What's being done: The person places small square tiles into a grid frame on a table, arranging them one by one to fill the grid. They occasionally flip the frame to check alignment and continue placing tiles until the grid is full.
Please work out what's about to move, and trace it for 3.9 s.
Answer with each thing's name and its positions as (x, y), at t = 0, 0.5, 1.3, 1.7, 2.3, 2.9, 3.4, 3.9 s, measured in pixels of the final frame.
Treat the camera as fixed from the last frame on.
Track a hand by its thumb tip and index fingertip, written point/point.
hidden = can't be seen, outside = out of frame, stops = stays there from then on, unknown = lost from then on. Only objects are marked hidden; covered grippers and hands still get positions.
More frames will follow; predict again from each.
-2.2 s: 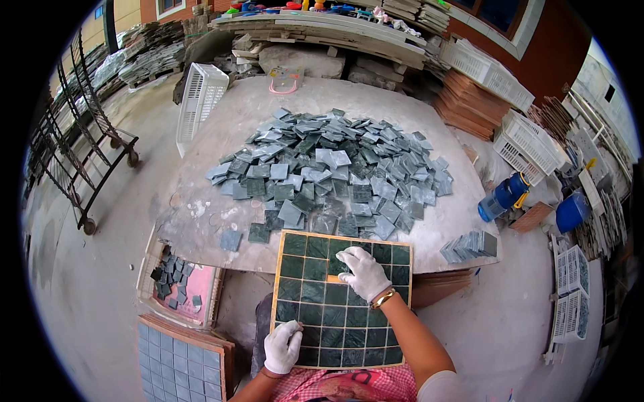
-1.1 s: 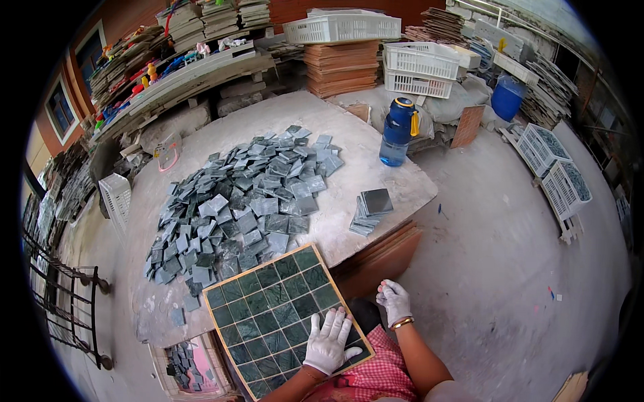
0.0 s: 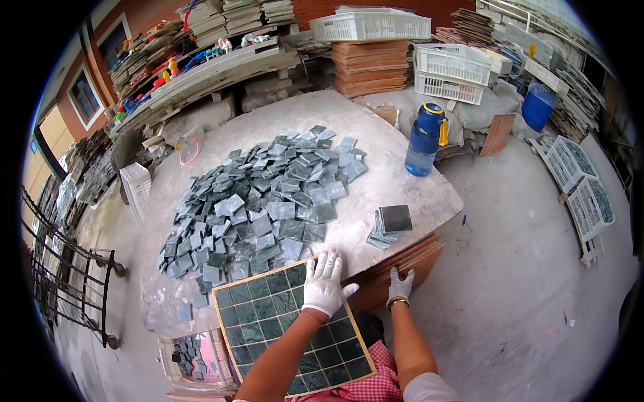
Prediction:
yellow grid frame: (290, 330) (287, 330) (291, 328) (211, 396) (211, 396) hidden hidden (233, 371)
orange grid tray: (399, 277) (404, 286) (520, 301) (313, 390) (269, 358) (290, 329) (293, 327) (292, 391)
green square tile: (284, 303) (301, 298) (287, 299) hidden hidden hidden hidden hidden
left hand: (356, 286)/(337, 256) (346, 351)/(339, 325) (334, 353)/(321, 327) (173, 348)/(247, 317) (227, 388)/(233, 374) (244, 344)/(237, 352) (245, 336)/(251, 329) (195, 346)/(200, 336)
right hand: (393, 267)/(411, 269) (397, 283)/(415, 282) (528, 339)/(543, 315) outside (368, 360)/(366, 357) (372, 347)/(385, 345) (348, 312)/(345, 309) (345, 298)/(332, 286)

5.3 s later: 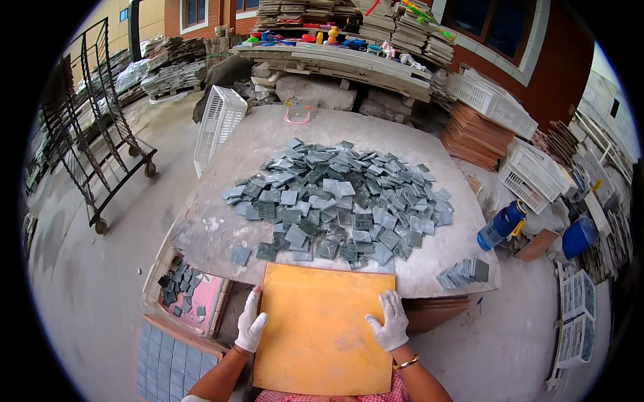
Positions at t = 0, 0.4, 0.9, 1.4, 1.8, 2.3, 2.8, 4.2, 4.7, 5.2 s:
yellow grid frame: (324, 328) (326, 332) (336, 331) (342, 199) stops
orange grid tray: hidden hidden (323, 374) (323, 374) (330, 327) (326, 330) (327, 332) (323, 329) (266, 340) (184, 381)
left hand: (264, 316)/(254, 291) (269, 376)/(255, 348) (182, 320)/(198, 268) (283, 224)/(281, 218) (313, 302)/(313, 270) (294, 399)/(298, 372) (345, 397)/(354, 368) (263, 340)/(269, 345) (216, 371)/(228, 372) outside
right hand: (367, 320)/(381, 298) (378, 381)/(390, 362) (479, 349)/(470, 296) (386, 238)/(398, 231) (356, 295)/(369, 264) outside/(336, 385) (377, 367)/(379, 356) (382, 361)/(395, 354) (349, 354)/(353, 341) (204, 357)/(208, 343)

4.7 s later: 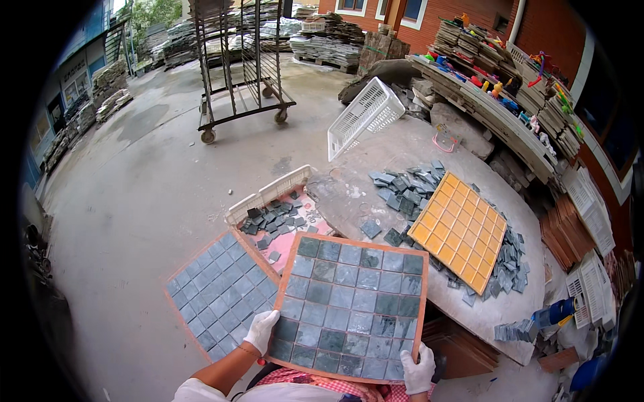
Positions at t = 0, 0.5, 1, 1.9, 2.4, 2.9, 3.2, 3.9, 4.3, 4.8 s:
yellow grid frame: (461, 232) (461, 232) (461, 232) (459, 227) (415, 303) (398, 323) (395, 323) (397, 324) (395, 321) (390, 326)
orange grid tray: (350, 308) (222, 303) (223, 300) (241, 269) stops
left hand: (275, 312)/(284, 318) (183, 343)/(193, 339) (183, 342)/(185, 358) (252, 319)/(249, 316) (355, 306)/(359, 306) (338, 316)/(338, 312) (351, 314)/(352, 295) (404, 308)/(414, 289) (407, 301)/(414, 285) (435, 201)/(439, 188)
right hand: (403, 353)/(412, 344) (271, 295)/(279, 285) (269, 291)/(273, 285) (462, 257)/(446, 254) (401, 350)/(392, 341) (395, 384)/(379, 378) (451, 315)/(454, 307) (505, 252)/(512, 255) (471, 239)/(479, 235) (485, 245)/(497, 248)

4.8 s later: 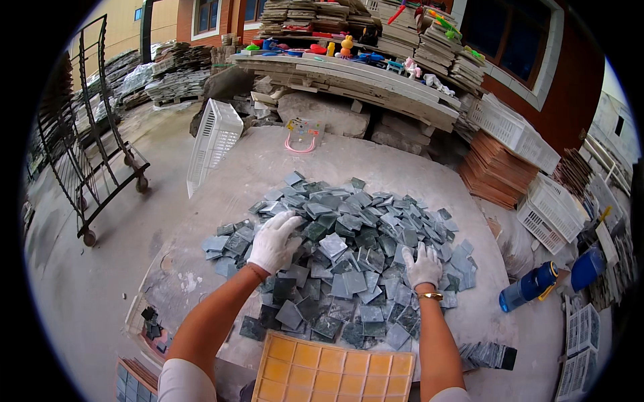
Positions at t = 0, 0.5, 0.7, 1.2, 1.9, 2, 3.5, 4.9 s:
bunch of grey-green tiles: (347, 241) (373, 247) (372, 245) (350, 313) (322, 382) (322, 382) (335, 383) (334, 390)
left hand: (301, 241)/(300, 221) (358, 220)/(352, 207) (365, 231)/(363, 219) (343, 312)/(354, 293) (313, 313)/(303, 285) (312, 316)/(304, 288) outside outside
right hand: (403, 252)/(422, 244) (396, 255)/(414, 243) (378, 257)/(398, 241) (341, 324)/(353, 307) (352, 316)/(360, 294) (340, 320)/(345, 298) outside outside

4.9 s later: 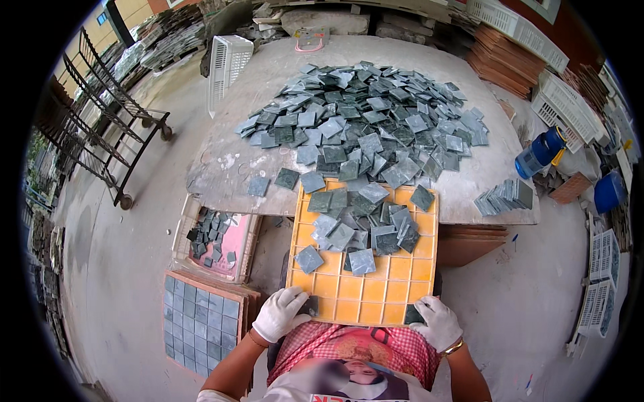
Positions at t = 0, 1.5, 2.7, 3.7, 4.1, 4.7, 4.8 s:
green square tile: (362, 262) (404, 303) hidden (394, 314) stops
green square tile: (309, 259) (314, 255) (326, 308) stops
green square tile: (349, 261) (349, 261) (352, 299) (347, 312) stops
green square tile: hidden hidden (388, 240) (386, 242) (383, 278) (371, 313) (372, 313)
green square tile: hidden hidden hidden (345, 234) (343, 269) (351, 289) (352, 289)
left hand: (306, 319)/(306, 295) (316, 270)/(305, 244) (322, 308)/(324, 298) (338, 252)/(348, 230) (342, 281)/(345, 250) (350, 303)/(350, 275) (352, 304)/(350, 275)
right hand: (411, 327)/(417, 304) (407, 300)/(405, 292) (365, 292)/(361, 283) (389, 254)/(394, 227) (387, 281)/(388, 273) (378, 318)/(380, 301) (389, 302)/(394, 281)

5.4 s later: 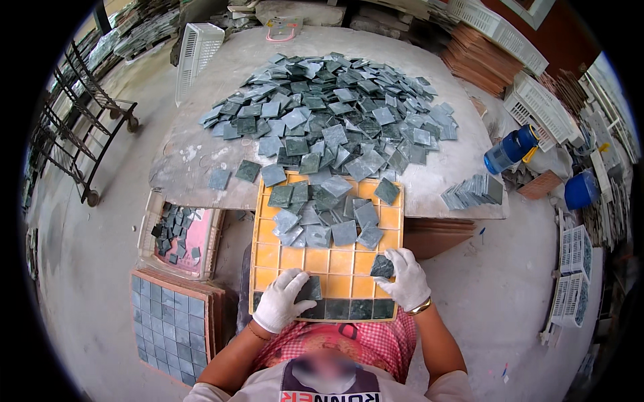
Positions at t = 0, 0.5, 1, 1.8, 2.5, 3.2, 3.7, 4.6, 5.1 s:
green square tile: (311, 288) (359, 286) stops
green square tile: (382, 266) (391, 283) (384, 286) stops
green square tile: (369, 237) (369, 237) (369, 237) (379, 248) (337, 286) (336, 286) (336, 286) (336, 286) hidden
green square tile: (344, 233) (344, 233) (344, 233) (346, 235) (317, 278) (319, 282) stops
green square tile: (318, 236) (318, 236) (318, 236) (318, 236) (318, 236) (321, 234) (322, 253) (295, 286) (296, 281)
green square tile: hidden hidden hidden hidden (293, 233) (293, 233) (295, 230) (269, 278) (275, 278)
left hand: (311, 303)/(305, 275) (353, 300)/(357, 274) (355, 300)/(359, 279) (346, 248)/(345, 229) (311, 293)/(312, 270) (324, 299)/(332, 277) (294, 226)/(286, 214) (267, 288)/(265, 268) (271, 294)/(273, 272)
right hand: (377, 279)/(388, 250) (387, 296)/(392, 272) (383, 298)/(384, 278) (387, 244)/(385, 233) (343, 292)/(345, 276) (325, 242)/(328, 219) (330, 249)/(329, 240) (299, 299)/(300, 288) (294, 245)/(304, 216)

